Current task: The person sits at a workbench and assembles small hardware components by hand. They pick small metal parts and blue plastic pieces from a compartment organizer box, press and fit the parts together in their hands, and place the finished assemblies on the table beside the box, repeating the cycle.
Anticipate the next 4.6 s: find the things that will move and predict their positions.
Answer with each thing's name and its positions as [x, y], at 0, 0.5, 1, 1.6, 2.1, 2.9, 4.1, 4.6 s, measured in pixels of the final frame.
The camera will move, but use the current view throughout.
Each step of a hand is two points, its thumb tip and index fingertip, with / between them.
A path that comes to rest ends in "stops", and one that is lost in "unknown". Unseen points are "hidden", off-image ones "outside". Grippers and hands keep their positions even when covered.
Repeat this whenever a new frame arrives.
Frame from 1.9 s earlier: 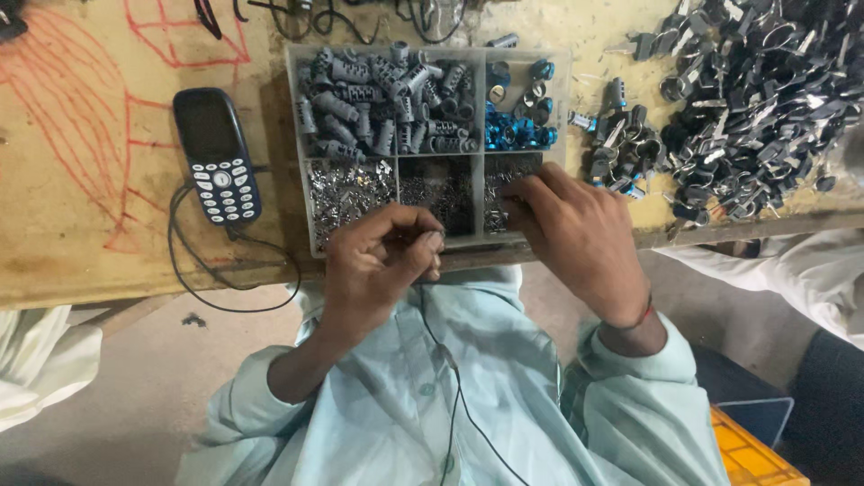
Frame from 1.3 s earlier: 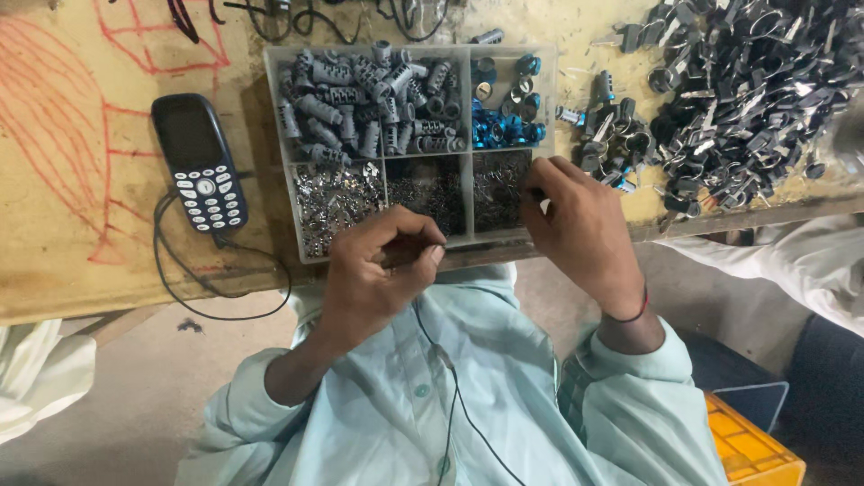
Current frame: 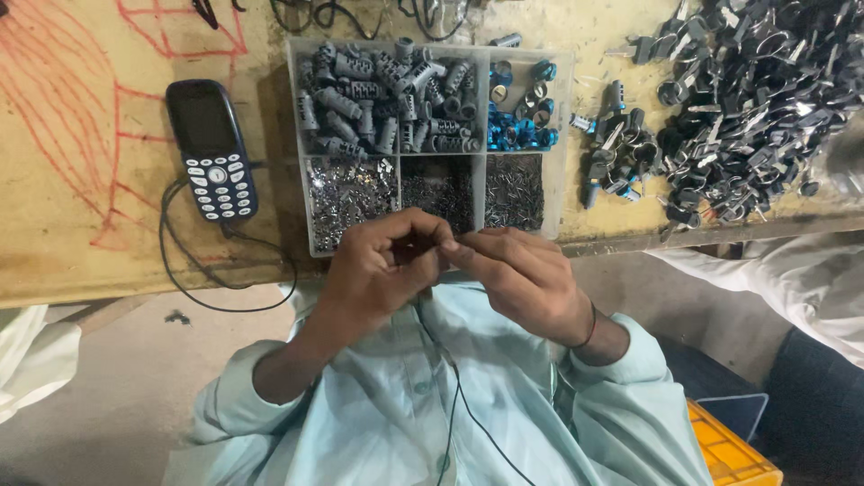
bunch of keys with lock cylinders: [617, 149] [617, 149] [617, 149] [617, 149] [617, 149] [617, 149] [536, 254] [529, 258]
grey lock cylinder: hidden [468, 123] [450, 242] [451, 243] [476, 265] [481, 261] hidden hidden
left hand: [445, 255]/[450, 244] [429, 254]/[433, 246] [431, 254]/[428, 251] [449, 264]/[439, 246] [465, 274]/[471, 260] [473, 284]/[481, 253] [506, 271]/[527, 241] [502, 286]/[533, 256]
right hand: [467, 260]/[459, 248] [446, 103]/[457, 87] [454, 240]/[448, 217] [464, 255]/[460, 233] [512, 98]/[517, 94] [490, 264]/[497, 239] [543, 269]/[566, 239] [546, 276]/[552, 190]

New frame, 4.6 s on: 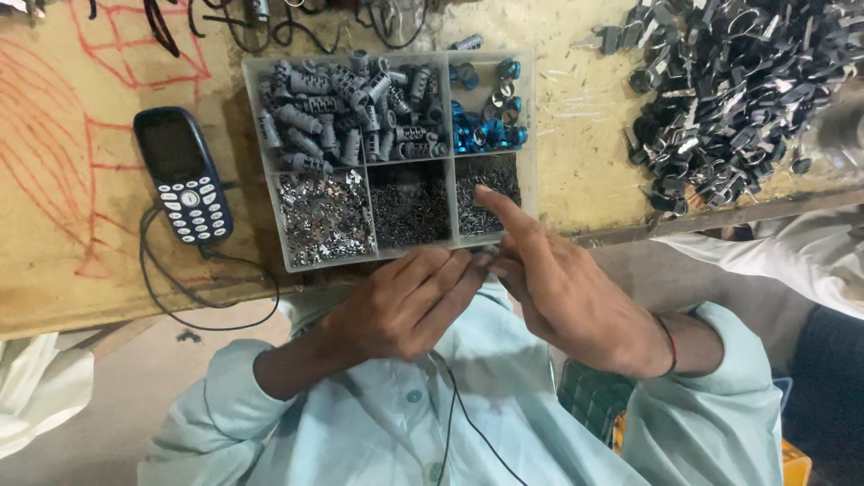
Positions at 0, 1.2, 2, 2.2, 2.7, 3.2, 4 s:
bunch of keys with lock cylinders: [497, 257] [501, 264] [573, 143] stops
left hand: [456, 288]/[479, 257] [486, 300]/[491, 266] [356, 240]/[345, 231] [355, 236]/[347, 229] [356, 249]/[351, 234] [403, 251]/[405, 230] [409, 272]/[406, 267]
right hand: [501, 275]/[492, 190] [476, 377]/[524, 216] [657, 155]/[643, 145] [436, 235]/[430, 217] [410, 237]/[414, 223] [433, 239]/[438, 234] [473, 222]/[478, 209]

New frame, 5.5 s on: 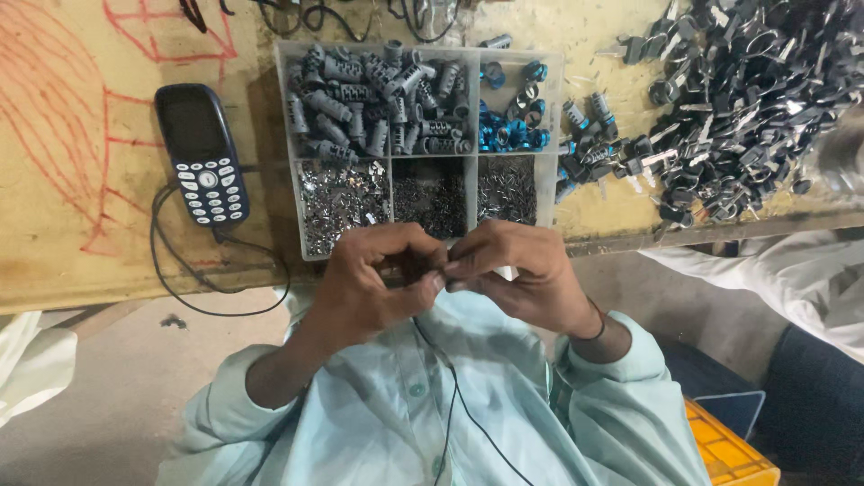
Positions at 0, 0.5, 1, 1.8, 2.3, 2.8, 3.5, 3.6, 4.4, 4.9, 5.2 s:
bunch of keys with lock cylinders: [591, 146] [591, 146] [591, 146] [591, 146] [591, 146] [591, 146] [591, 146] [591, 146] [591, 146] [565, 269] [561, 239]
grey lock cylinder: hidden hidden [426, 232] [466, 255] [449, 249] [461, 234] hidden hidden hidden hidden hidden
blue lock cap: hidden hidden hidden hidden [518, 74] [548, 157] [475, 255] [471, 256] [464, 251] [516, 296] hidden
left hand: [433, 281]/[436, 268] [400, 253]/[402, 248] [401, 245]/[399, 238] [449, 262]/[445, 241] [440, 251]/[443, 240] [449, 247]/[452, 237] [457, 283]/[460, 268] [455, 281]/[473, 255] [460, 261]/[468, 236] [504, 299]/[517, 274] [476, 301]/[485, 275]
right hand: [456, 286]/[462, 273] [443, 135]/[446, 115] [437, 253]/[420, 214] [454, 263]/[449, 220] [520, 93]/[530, 90] [545, 165]/[550, 132] [490, 255]/[490, 229] [486, 266]/[489, 227] [712, 195]/[714, 195] [545, 303]/[573, 275] [536, 300]/[504, 258]

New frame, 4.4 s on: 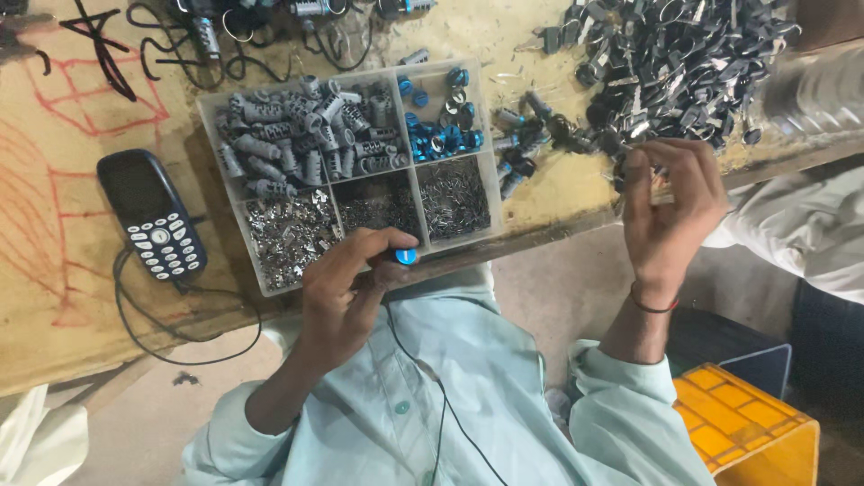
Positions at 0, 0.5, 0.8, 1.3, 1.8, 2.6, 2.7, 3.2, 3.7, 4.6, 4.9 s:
bunch of keys with lock cylinders: [543, 138] [500, 252] [501, 226] [618, 209] [543, 131] stops
blue lock cap: [405, 255] [455, 289] hidden hidden hidden hidden hidden hidden hidden hidden hidden
left hand: [403, 265]/[405, 240] [447, 294]/[448, 267] [426, 301]/[424, 274] [398, 273]/[378, 211] [312, 255]/[303, 250] [305, 247]/[302, 232] [308, 248]/[309, 229] [303, 235]/[302, 221] [378, 261]/[384, 245] [411, 276]/[409, 263] [420, 276]/[419, 264]
right hand: [637, 156]/[640, 156] [484, 291]/[491, 257] [484, 290]/[433, 254] [671, 150]/[727, 78] [406, 230]/[401, 219] [379, 231]/[379, 217] [384, 222]/[375, 208] [404, 219]/[403, 205] [407, 256]/[398, 253] [454, 209]/[454, 191] [459, 189]/[461, 178]

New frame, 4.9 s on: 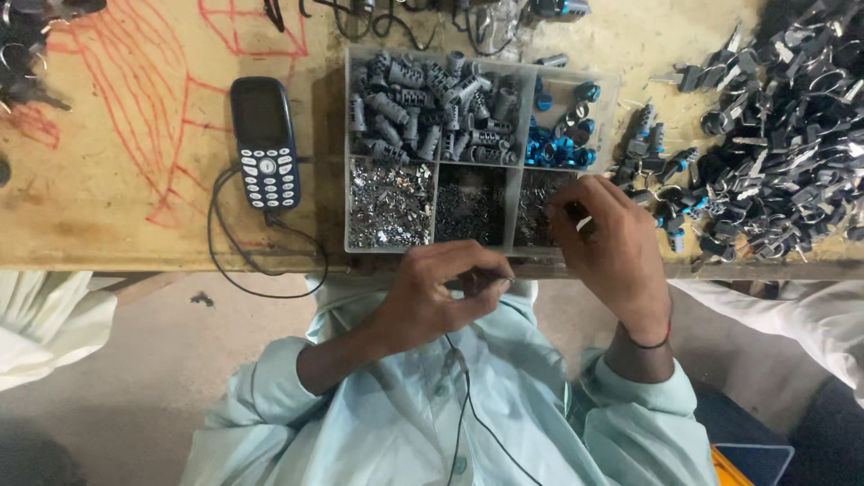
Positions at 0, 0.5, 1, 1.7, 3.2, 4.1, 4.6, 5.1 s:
bunch of keys with lock cylinders: [659, 173] [659, 173] [659, 173] [659, 173] [659, 173] [659, 173] [646, 157] [642, 256]
grey lock cylinder: hidden hidden hidden [500, 163] [488, 261] [486, 247] [484, 240] [544, 275]
blue lock cap: hidden hidden hidden hidden hidden hidden [497, 242] [557, 279]
left hand: [499, 287]/[501, 275] [494, 271]/[499, 263] [477, 272]/[484, 265] [451, 247]/[458, 245] [484, 264]/[489, 252] [487, 268]/[504, 237] [488, 251]/[499, 225] [542, 277]/[560, 252]
right hand: [558, 213]/[564, 203] [516, 280]/[523, 271] [496, 276]/[501, 264] [507, 171]/[514, 154] [551, 112]/[559, 107] [496, 265]/[497, 233] [624, 182]/[630, 168] [604, 281]/[634, 259]

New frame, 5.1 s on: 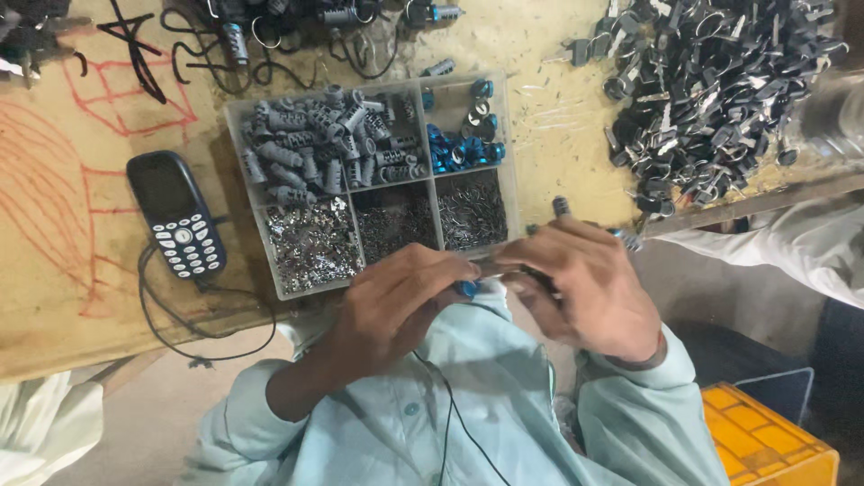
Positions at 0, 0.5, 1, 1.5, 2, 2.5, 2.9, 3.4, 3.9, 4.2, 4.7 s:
bunch of keys with lock cylinders: [553, 243] [512, 265] [577, 174] stops
left hand: [454, 289]/[459, 263] [466, 312]/[452, 241] [335, 269]/[325, 264] [317, 269]/[303, 262] [379, 259]/[382, 242] [391, 259]/[385, 240] [377, 267]/[378, 250] [368, 270]/[370, 255] [372, 264]/[371, 248] [375, 268]/[374, 251] [361, 269]/[366, 259]
right hand: [516, 278]/[529, 254] [544, 250]/[551, 184] [530, 198]/[527, 193] [406, 256]/[396, 235] [407, 236]/[400, 241] [413, 239]/[397, 246] [407, 238]/[401, 225] [405, 258]/[400, 246] [402, 258]/[400, 250] [399, 265]/[397, 257] [403, 243]/[389, 229]

